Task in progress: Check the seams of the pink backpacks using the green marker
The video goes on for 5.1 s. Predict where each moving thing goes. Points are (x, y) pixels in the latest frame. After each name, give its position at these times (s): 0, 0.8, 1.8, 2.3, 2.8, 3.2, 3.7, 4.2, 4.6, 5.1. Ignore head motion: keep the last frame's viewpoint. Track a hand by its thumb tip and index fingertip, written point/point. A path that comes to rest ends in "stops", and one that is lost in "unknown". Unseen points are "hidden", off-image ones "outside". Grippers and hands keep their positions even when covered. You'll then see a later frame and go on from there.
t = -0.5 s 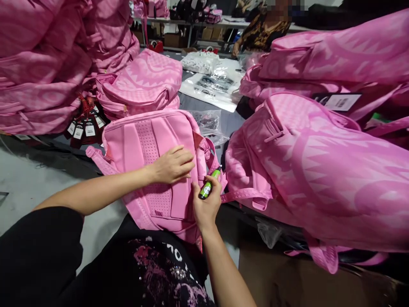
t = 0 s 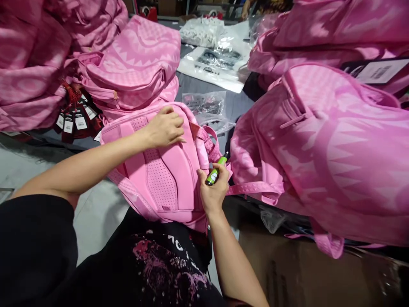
green marker: (216, 171) (227, 173) hidden hidden (190, 176) (221, 166) (213, 165) (211, 161) (215, 162) (216, 163)
pink backpack: (160, 166) (160, 163) (161, 168) (156, 164) (152, 152) (154, 157) stops
left hand: (189, 148)/(176, 140) (180, 156)/(178, 154) (161, 119)/(150, 107) (157, 120)/(150, 112) (183, 184)/(187, 181) (186, 162)/(190, 148) (187, 158)/(183, 161) stops
right hand: (200, 171)/(211, 166) (216, 161)/(215, 147) (187, 145)/(185, 145) (169, 120)/(168, 124) (188, 175)/(186, 167) (208, 161)/(209, 156) (199, 155)/(201, 161) stops

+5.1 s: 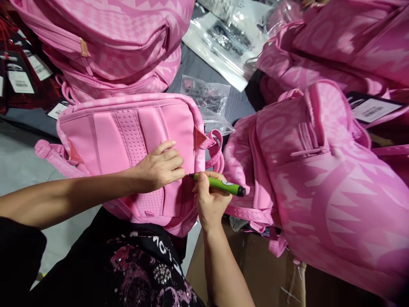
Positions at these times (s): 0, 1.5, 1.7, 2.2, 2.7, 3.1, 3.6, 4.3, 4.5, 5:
green marker: (219, 184) (154, 202) (152, 209) (164, 206) (170, 194) (170, 184) (163, 176) (179, 137) (177, 134) (184, 148)
pink backpack: (135, 160) (154, 224) (152, 223) (156, 205) (156, 197) (153, 192) (151, 191) (149, 191) (146, 191) (148, 186)
left hand: (179, 170)/(176, 173) (139, 176)/(143, 171) (145, 160)/(163, 123) (146, 167)/(171, 125) (151, 152)/(169, 121) (150, 147)/(169, 122) (144, 145)/(170, 126) (148, 146)/(169, 120) (146, 144)/(168, 121) (149, 144)/(168, 126)
right hand: (198, 172)/(199, 175) (149, 187)/(142, 175) (147, 195)/(137, 187) (151, 199)/(156, 178) (158, 189)/(157, 174) (158, 181)/(157, 171) (151, 177)/(149, 167) (157, 153)/(169, 127) (165, 157)/(168, 129) (170, 162)/(178, 135)

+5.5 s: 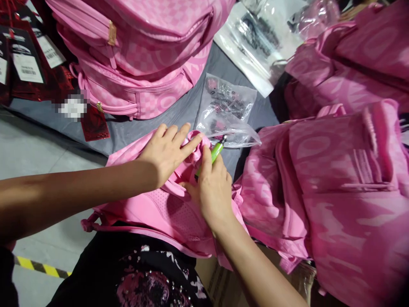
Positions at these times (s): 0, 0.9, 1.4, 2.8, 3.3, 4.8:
green marker: (213, 156) (210, 165) (234, 213) (198, 194) (205, 195) (183, 187)
pink backpack: (169, 200) (173, 199) (167, 195) (168, 196) (168, 195) (185, 213)
left hand: (179, 153)/(199, 136) (189, 160)/(224, 146) (190, 159)/(224, 148) (193, 159)/(219, 141) (193, 157)/(219, 141) (157, 165)/(184, 118)
right hand: (188, 175)/(204, 145) (195, 176)/(207, 147) (218, 213)/(235, 186) (201, 195)/(182, 183) (199, 195)/(185, 184) (179, 191)/(170, 177)

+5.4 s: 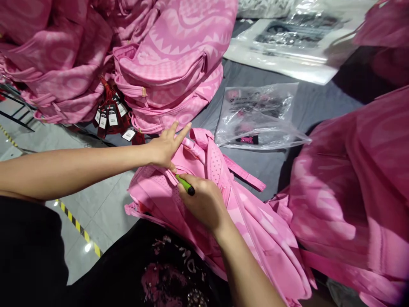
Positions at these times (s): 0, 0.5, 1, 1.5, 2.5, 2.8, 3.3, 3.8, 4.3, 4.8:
green marker: (185, 184) (188, 181) (184, 178) (188, 178) (185, 176) (184, 175) (181, 172) (186, 177) (185, 176) (235, 157)
pink backpack: (208, 213) (212, 217) (208, 216) (209, 212) (198, 208) (194, 207) (190, 204) (193, 206) (191, 203) (187, 202)
left hand: (171, 170)/(188, 125) (171, 162)/(194, 131) (170, 163)/(194, 131) (169, 158)/(196, 131) (174, 155)/(196, 132) (174, 155)/(196, 132) (172, 152)/(195, 132) (172, 152)/(194, 133) (172, 152)/(194, 132) (167, 148)/(194, 133)
right hand: (181, 183)/(175, 179) (183, 181)/(178, 171) (181, 179)/(175, 167) (183, 178)/(179, 167) (178, 173)/(177, 165) (178, 173)/(178, 165) (176, 173)/(176, 165) (179, 175)/(177, 166) (177, 174)/(174, 165) (278, 138)/(269, 134)

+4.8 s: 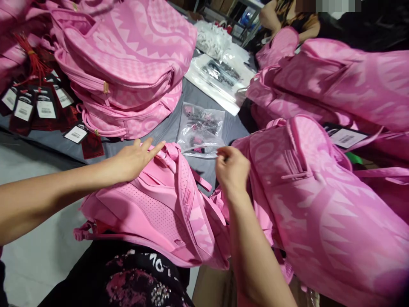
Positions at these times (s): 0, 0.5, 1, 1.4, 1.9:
green marker: (193, 165) (215, 153) (216, 162) (206, 193) hidden
pink backpack: (158, 211) (153, 206) (153, 215) (147, 235) (152, 218)
small black card with pink badge: hidden hidden hidden (171, 176) (152, 174)
left hand: (137, 157)/(163, 143) (135, 154)/(162, 142) (164, 153)/(168, 128) (172, 176)/(165, 166) (126, 183)/(118, 156)
right hand: (222, 155)/(216, 149) (192, 153)/(197, 149) (212, 154)/(203, 151) (184, 180)/(182, 175) (164, 177)/(158, 176)

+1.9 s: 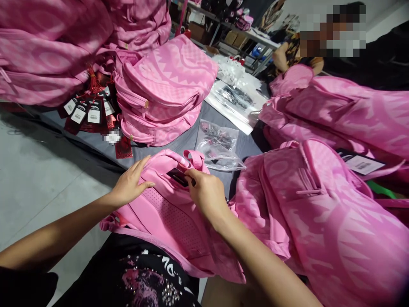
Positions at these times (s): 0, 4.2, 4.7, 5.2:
pink backpack: (176, 215) outside stops
pink backpack: (165, 81) outside (178, 199) (188, 201)
left hand: (154, 181)/(150, 157) outside (121, 186)/(123, 190) (196, 224)/(202, 203)

